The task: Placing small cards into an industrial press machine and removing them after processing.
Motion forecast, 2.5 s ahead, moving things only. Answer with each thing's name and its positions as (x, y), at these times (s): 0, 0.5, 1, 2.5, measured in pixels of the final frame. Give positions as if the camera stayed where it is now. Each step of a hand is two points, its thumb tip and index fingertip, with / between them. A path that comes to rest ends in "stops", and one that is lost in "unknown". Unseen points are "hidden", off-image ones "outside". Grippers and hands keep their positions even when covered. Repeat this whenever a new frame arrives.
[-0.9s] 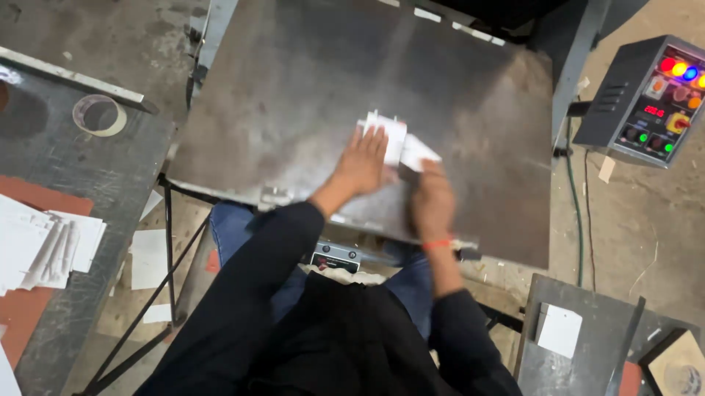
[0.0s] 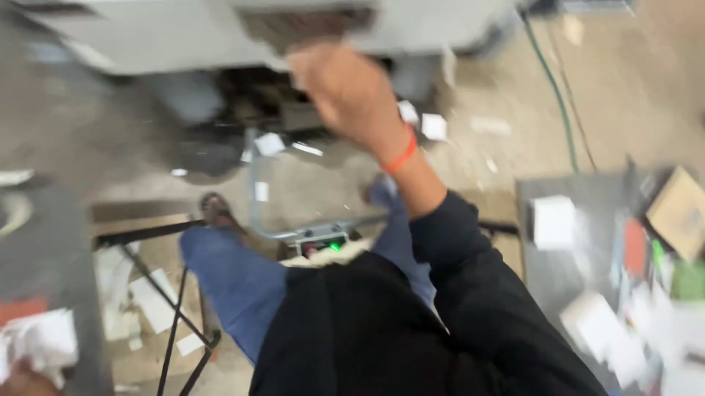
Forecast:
small white die-cut card: (490, 187) (549, 206) (550, 207) (557, 252)
left hand: (54, 332)/(30, 336) (263, 236)/(264, 232) (262, 223)/(264, 216) (41, 380)/outside
right hand: (328, 70)/(325, 56) (537, 215)/(561, 220) (540, 215)/(553, 222) (301, 14)/outside

